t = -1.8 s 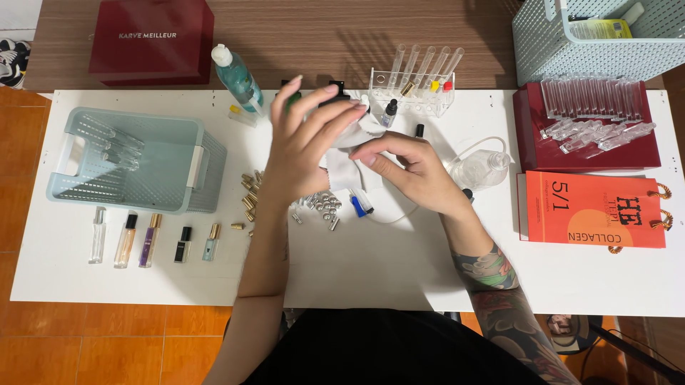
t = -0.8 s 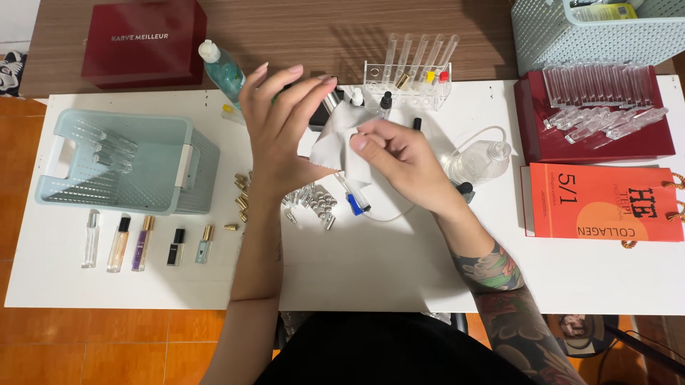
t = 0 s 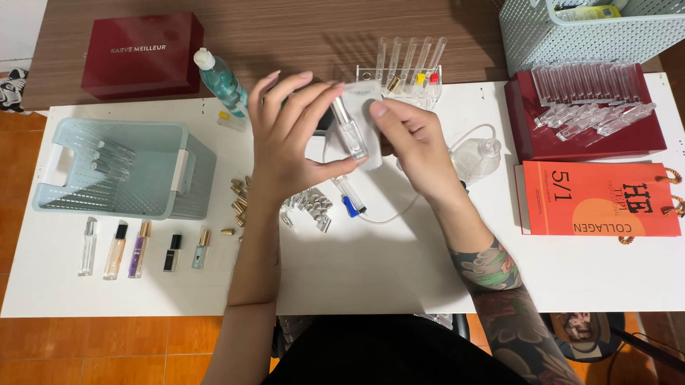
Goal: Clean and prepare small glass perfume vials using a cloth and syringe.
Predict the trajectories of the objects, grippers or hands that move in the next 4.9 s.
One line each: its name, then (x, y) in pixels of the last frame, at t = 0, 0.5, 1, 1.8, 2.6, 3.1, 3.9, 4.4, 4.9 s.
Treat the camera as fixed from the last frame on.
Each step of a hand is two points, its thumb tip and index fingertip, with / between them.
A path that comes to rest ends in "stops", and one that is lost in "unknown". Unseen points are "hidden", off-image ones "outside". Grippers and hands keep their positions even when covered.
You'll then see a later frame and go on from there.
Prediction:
white cleaning cloth: (362, 120) (349, 112) (358, 120) (359, 122) (350, 142) (349, 135) (355, 131) (354, 137) (356, 141)
clear glass perfume vial: (349, 128) (347, 128) (356, 140) (354, 144) (337, 131) (335, 124) (349, 148) (347, 144) (343, 135)
left hand: (363, 152)/(338, 89) (362, 153)/(335, 86) (368, 164)/(353, 99) (362, 165)/(354, 105) (352, 160)/(333, 99) (348, 151)/(331, 94) (364, 170)/(350, 108) (358, 165)/(352, 108) (357, 166)/(342, 102)
right hand: (375, 112)/(357, 121) (369, 122)/(359, 131) (359, 134)/(349, 136) (353, 142)/(345, 137) (344, 163)/(338, 156) (348, 146)/(338, 141) (352, 140)/(347, 150) (347, 158)/(345, 145) (355, 156)/(345, 143)

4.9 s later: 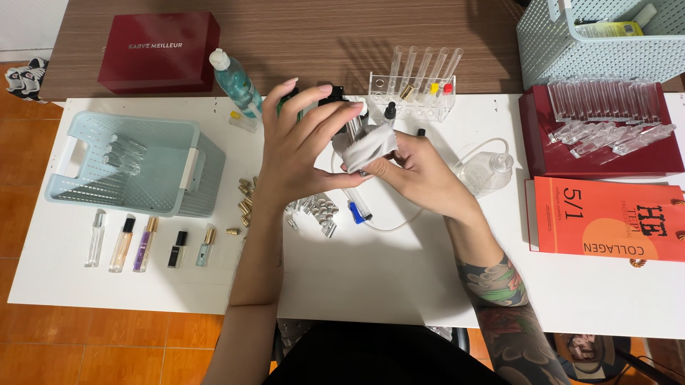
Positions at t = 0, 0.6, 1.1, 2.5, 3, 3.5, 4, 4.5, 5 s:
clear glass perfume vial: (356, 141) (359, 149) (360, 148) (350, 136) (357, 157) (355, 144) (359, 157) (359, 154) (372, 174)
left hand: (368, 173)/(357, 108) (364, 167)/(359, 112) (369, 179)/(358, 114) (359, 170)/(348, 104) (376, 182)/(360, 114) (378, 179)/(356, 110) (378, 176)/(357, 119) (377, 186)/(361, 119) (385, 202)/(377, 132)
right hand: (367, 162)/(357, 149) (365, 154)/(351, 149) (354, 160)/(349, 154) (360, 155)/(352, 151) (362, 145)/(354, 157) (355, 164)/(348, 153) (364, 144)/(359, 158) (359, 167)/(352, 161) (375, 156)/(364, 155)

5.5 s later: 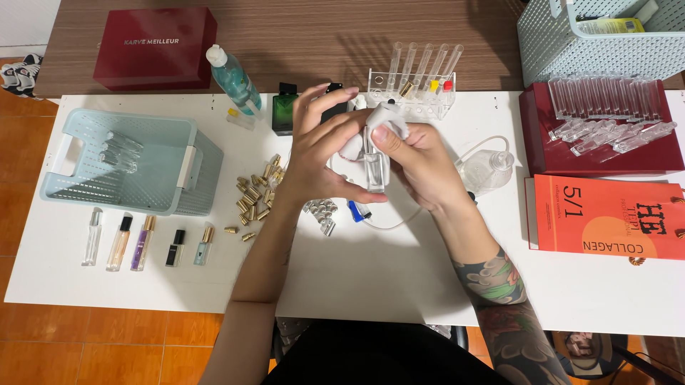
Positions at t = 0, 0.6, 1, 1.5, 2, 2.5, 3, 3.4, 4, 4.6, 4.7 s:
white cleaning cloth: (381, 125) (385, 119) (380, 121) (387, 111) (378, 122) (379, 123) (384, 119) (391, 116) (398, 114) (387, 128) (387, 128)
left hand: (390, 196)/(372, 121) (391, 186)/(364, 120) (390, 193)/(362, 124) (388, 189)/(364, 113) (385, 183)/(364, 121) (391, 191)/(363, 125) (390, 184)/(366, 118) (390, 186)/(366, 117) (397, 189)/(373, 115) (388, 188)/(374, 114) (385, 184)/(372, 110)
right hand: (381, 130)/(366, 130) (384, 126)/(364, 138) (383, 130)/(358, 139) (393, 118)/(361, 133) (378, 133)/(361, 147) (379, 134)/(354, 147) (385, 126)/(359, 135) (386, 127)/(368, 122) (390, 124)/(371, 126) (381, 144)/(368, 146) (377, 145)/(365, 147)

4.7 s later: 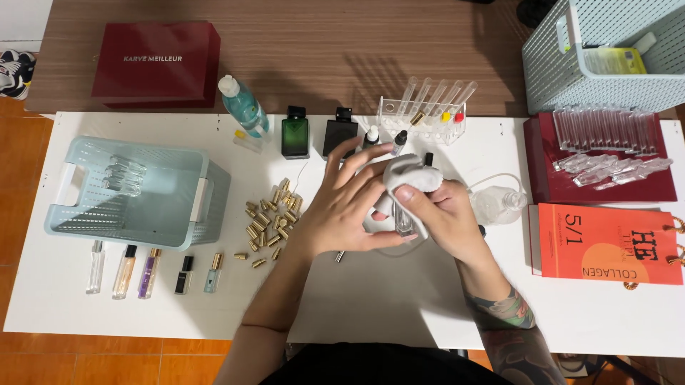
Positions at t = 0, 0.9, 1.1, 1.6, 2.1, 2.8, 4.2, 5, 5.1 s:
white cleaning cloth: (411, 179) (428, 185) (427, 184) (436, 191) (417, 195) (422, 193) (419, 183) (423, 183) (426, 181)
clear glass perfume vial: (400, 210) (405, 219) (409, 226) (413, 232) (405, 229) (406, 226) (406, 221) (406, 217) (405, 215)
left hand: (413, 236)/(403, 170) (413, 252)/(404, 181) (417, 259)/(407, 192) (418, 263)/(411, 198) (412, 256)/(400, 199) (416, 251)/(398, 198) (418, 249)/(407, 189) (411, 248)/(407, 185) (411, 244)/(406, 183)
right hand: (403, 196)/(389, 194) (418, 196)/(406, 191) (420, 207)/(405, 198) (422, 200)/(412, 199) (409, 213)/(401, 204) (413, 209)/(406, 203) (411, 200)/(398, 197) (417, 192)/(396, 191) (419, 192)/(399, 186)

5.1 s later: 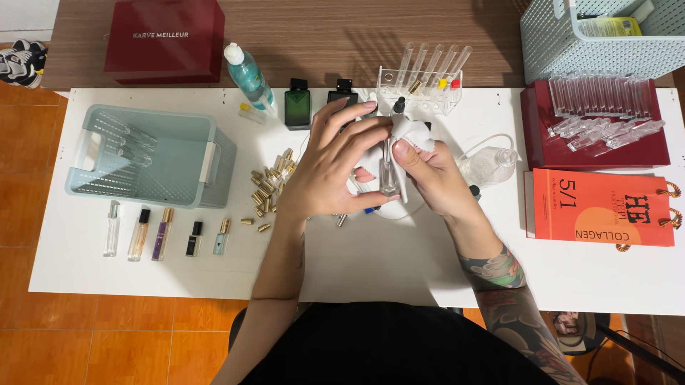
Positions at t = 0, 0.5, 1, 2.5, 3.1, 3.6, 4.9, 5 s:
white cleaning cloth: (410, 137) (400, 144) (408, 145) (416, 136) (379, 147) (383, 148) (395, 149) (399, 149)
clear glass perfume vial: (387, 165) (386, 169) (388, 173) (382, 152) (363, 137) (363, 135) (374, 143) (378, 146)
left hand: (394, 196)/(388, 130) (390, 196)/(378, 141) (395, 203)/(379, 144) (395, 190)/(380, 116) (373, 169)/(361, 110) (376, 166)/(359, 107) (386, 174)/(375, 115) (387, 177)/(377, 119)
right hand: (403, 147)/(385, 144) (386, 159)/(373, 157) (394, 155)/(385, 149) (396, 143)/(381, 133) (370, 164)/(363, 156) (372, 167)/(366, 158) (383, 166)/(379, 154) (384, 169)/(380, 156)

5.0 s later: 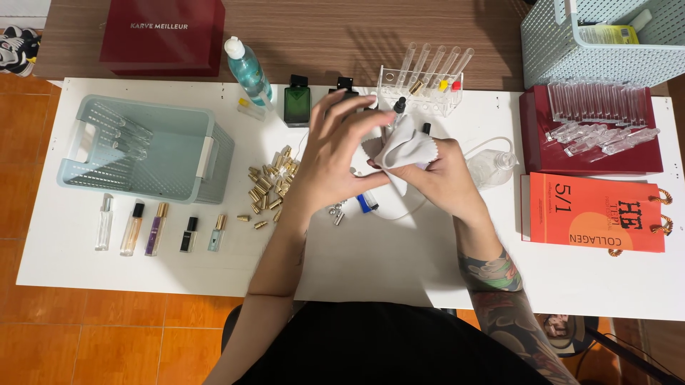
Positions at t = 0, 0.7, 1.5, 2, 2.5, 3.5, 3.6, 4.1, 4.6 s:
white cleaning cloth: (406, 148) (409, 144) (392, 152) (400, 153) (404, 148) (396, 138) (389, 141) (396, 137) (390, 141)
clear glass perfume vial: (385, 144) (385, 155) (370, 142) (381, 153) (382, 156) (373, 149) (366, 139) (375, 147) (370, 145)
left hand: (393, 176)/(386, 117) (388, 184)/(392, 124) (380, 179)/(367, 117) (389, 188)/(384, 128) (392, 189)/(387, 126) (390, 176)/(370, 113) (387, 172)/(363, 104) (386, 169)/(383, 110) (386, 172)/(381, 108)
right hand: (390, 168)/(386, 154) (391, 160)/(390, 153) (381, 170)/(378, 166) (386, 171)/(383, 164) (387, 163)/(380, 156) (389, 147)/(379, 147) (386, 151)/(371, 154) (383, 143)/(371, 136) (385, 149)/(373, 145)

